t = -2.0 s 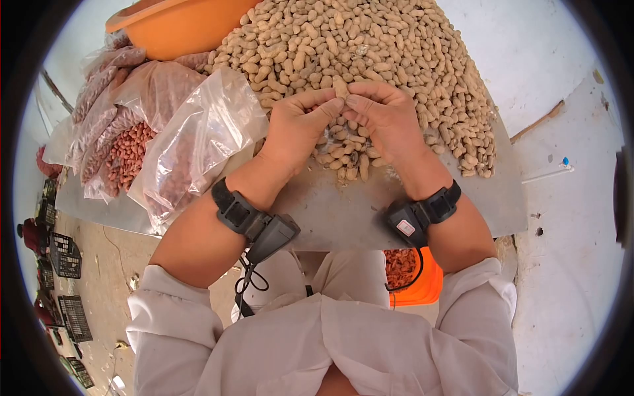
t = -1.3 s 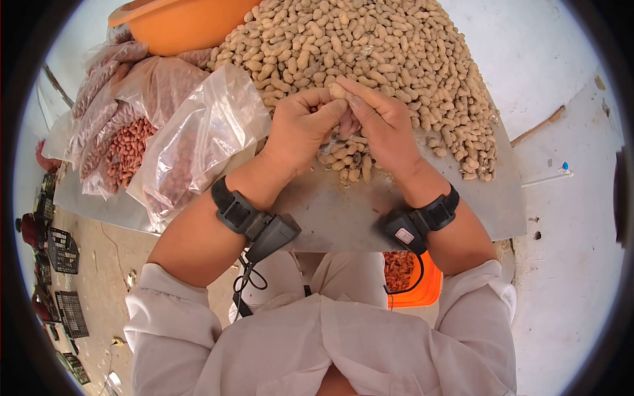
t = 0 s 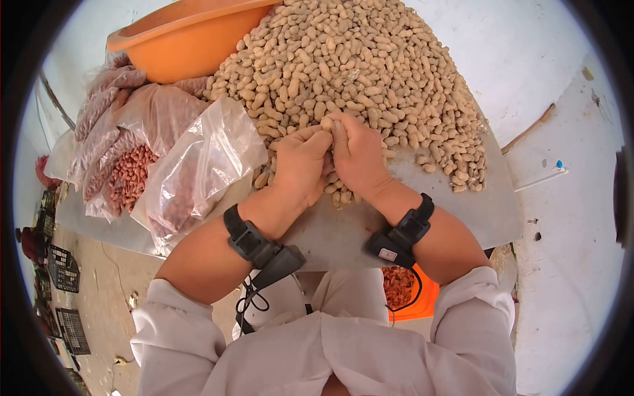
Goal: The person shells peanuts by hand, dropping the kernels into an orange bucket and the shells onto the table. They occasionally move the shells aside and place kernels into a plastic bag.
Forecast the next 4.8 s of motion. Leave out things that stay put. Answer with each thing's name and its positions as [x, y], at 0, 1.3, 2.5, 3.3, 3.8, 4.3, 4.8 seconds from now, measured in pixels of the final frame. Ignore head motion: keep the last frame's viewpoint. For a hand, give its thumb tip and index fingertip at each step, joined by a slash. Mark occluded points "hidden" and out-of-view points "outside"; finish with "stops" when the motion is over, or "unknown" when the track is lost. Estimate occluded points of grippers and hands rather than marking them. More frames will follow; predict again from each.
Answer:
handful of red peanut kernels: hidden hidden [284, 127] [299, 134] [309, 139] [311, 137] [311, 143]
left hand: [331, 131]/[338, 133] [320, 130]/[323, 139] [281, 100]/[291, 108] [317, 119]/[321, 121] [338, 135]/[341, 130] [333, 132]/[338, 137] [325, 122]/[335, 127]
right hand: [335, 125]/[332, 118] [331, 127]/[325, 119] [346, 143]/[346, 142] [345, 127]/[336, 123] [343, 129]/[331, 110] [332, 141]/[325, 122] [338, 132]/[332, 118]

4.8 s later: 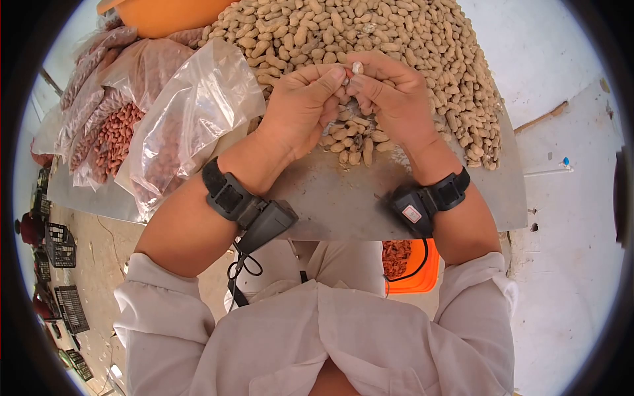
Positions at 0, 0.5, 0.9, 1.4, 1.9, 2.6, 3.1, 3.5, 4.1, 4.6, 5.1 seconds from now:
tan peanut pod: [355, 70] [340, 80] [346, 79] hidden hidden hidden hidden hidden hidden hidden hidden
handful of red peanut kernels: [320, 93] [319, 99] [307, 92] [292, 85] [292, 78] [302, 79] [310, 81] [309, 84] hidden hidden [320, 96]
left hand: [339, 68]/[351, 76] [326, 73]/[325, 83] [339, 76]/[348, 83] [291, 48]/[317, 52] [291, 47]/[311, 50] [345, 76]/[347, 71] [344, 77]/[345, 75] [339, 78]/[337, 78] [341, 73]/[343, 77] [341, 76]/[344, 78] [330, 71]/[337, 81]
right hand: [354, 81]/[347, 66] [345, 91]/[337, 71] [344, 89]/[337, 75] [375, 66]/[365, 68] [321, 125]/[323, 115] [359, 73]/[346, 64] [356, 76]/[349, 71] [352, 82]/[346, 79] [353, 76]/[345, 74] [361, 77]/[355, 70] [348, 83]/[345, 74]

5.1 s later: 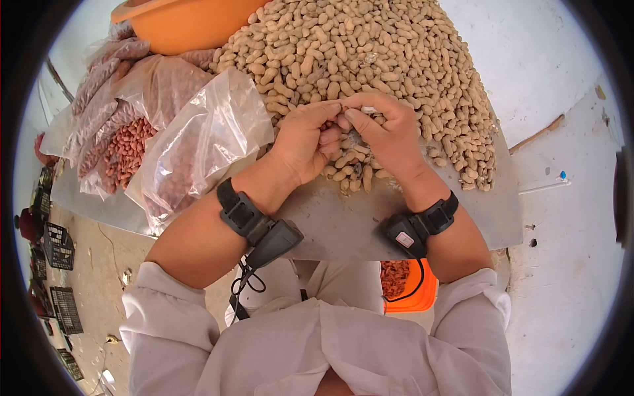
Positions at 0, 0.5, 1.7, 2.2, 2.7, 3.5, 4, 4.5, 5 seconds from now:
tan peanut pod: hidden [395, 112] [351, 100] [347, 104] [353, 101] [338, 105] [337, 101] hidden hidden
handful of red peanut kernels: [325, 127] [311, 120] hidden [318, 110] [316, 110] [321, 125] [324, 126] [311, 115] [306, 110]
left hand: [335, 104]/[341, 114] [321, 94]/[334, 95] [340, 100]/[348, 99] [345, 103]/[348, 102] [337, 99]/[343, 101] [327, 99]/[334, 104] [332, 101]/[341, 102] [314, 90]/[332, 90] [309, 88]/[326, 86]
right hand: [350, 116]/[348, 108] [392, 85]/[384, 88] [362, 107]/[358, 98] [355, 116]/[353, 114] [364, 101]/[358, 102] [350, 118]/[352, 109] [348, 119]/[349, 112] [364, 118]/[358, 110] [348, 148]/[357, 142]

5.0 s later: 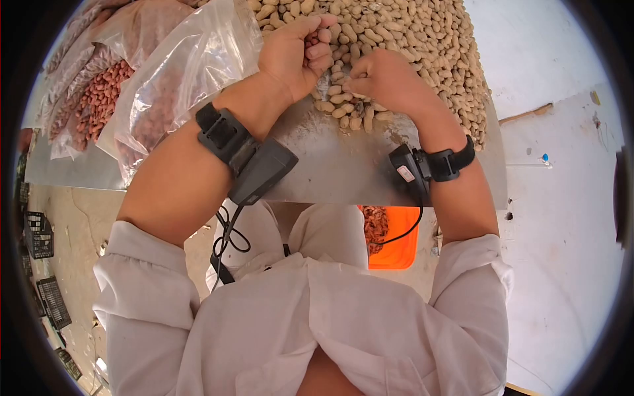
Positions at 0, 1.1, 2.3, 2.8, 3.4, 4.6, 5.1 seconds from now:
dark peanut shell scrap: hidden [365, 102] [426, 124] [440, 254] hidden hidden hidden
left hand: [317, 19]/[334, 20] [324, 22]/[337, 25] [324, 21]/[338, 23] [330, 24]/[345, 28] [341, 26]/[352, 39] [338, 26]/[350, 36] [343, 27]/[356, 34]
right hand: [350, 86]/[359, 81] [419, 251]/[421, 240] [435, 125]/[434, 123] [443, 246]/[441, 241] [394, 117]/[387, 95] [388, 105]/[377, 92] [388, 27]/[374, 18]

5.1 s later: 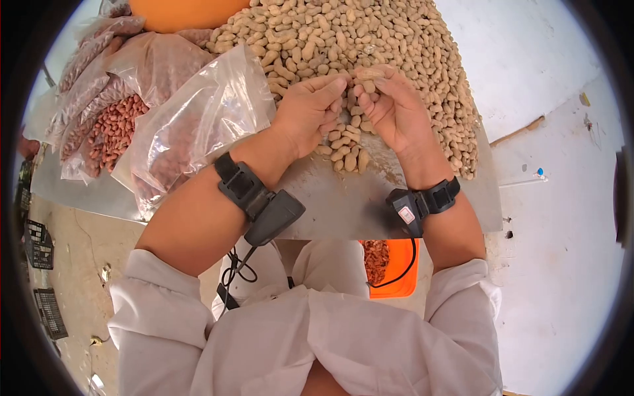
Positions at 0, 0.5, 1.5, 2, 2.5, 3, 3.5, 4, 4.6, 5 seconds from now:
tan peanut pod: [368, 73] [353, 83] [356, 91] [354, 95] [355, 89] [352, 88] [352, 90] [363, 93] hidden hidden
tan peanut pod: [369, 86] [374, 94] [378, 100] [375, 104] [379, 102] [376, 99] [377, 100] [383, 99] [400, 107] [386, 103]
handful of red peanut kernels: hidden hidden [327, 96] [326, 97] [326, 96] [332, 108] [331, 110] [326, 109] [321, 108] [344, 109]
left hand: [340, 80]/[351, 84] [343, 82]/[349, 83] [355, 91]/[356, 87] [353, 94]/[354, 95] [351, 91]/[354, 91] [336, 83]/[344, 94] [335, 85]/[342, 100] [348, 92]/[349, 107] [339, 85]/[346, 85] [372, 116]/[374, 106]
right hand: [379, 77]/[367, 70] [379, 86]/[369, 77] [361, 96]/[353, 90] [356, 104]/[354, 103] [363, 94]/[357, 99] [357, 98]/[354, 93] [359, 100]/[358, 92] [365, 104]/[362, 95] [383, 112]/[373, 112] [375, 92]/[355, 78]

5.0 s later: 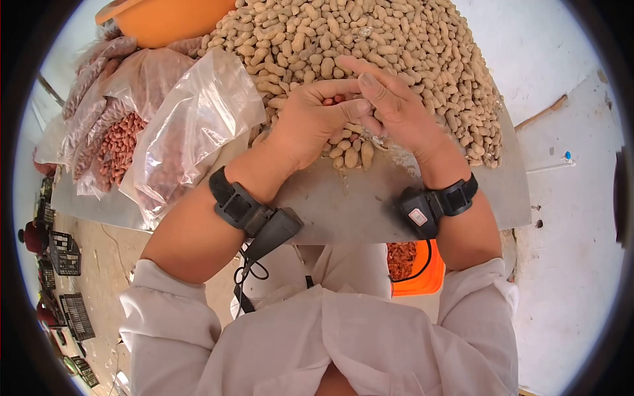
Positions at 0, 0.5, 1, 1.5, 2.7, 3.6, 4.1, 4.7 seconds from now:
tan peanut pod: [381, 87] [357, 85] [347, 78] [346, 81] [350, 80] [345, 83] hidden hidden
tan peanut pod: hidden [382, 108] hidden hidden hidden [379, 91] [406, 98] [358, 79]
handful of red peanut kernels: [333, 100] [324, 92] [313, 88] [314, 86] [313, 90] [327, 106] [314, 106] [319, 92]
left hand: [364, 104]/[368, 92] [354, 92]/[352, 87] [344, 81]/[348, 77] [344, 81]/[343, 80] [339, 79]/[344, 81] [331, 80]/[339, 92] [322, 73]/[343, 82] [347, 90]/[352, 81]
right hand: [360, 76]/[342, 64] [368, 76]/[347, 67] [359, 79]/[352, 76] [356, 91]/[353, 79] [359, 77]/[354, 90] [349, 92]/[348, 84] [394, 111]/[388, 107] [366, 88]/[358, 72]

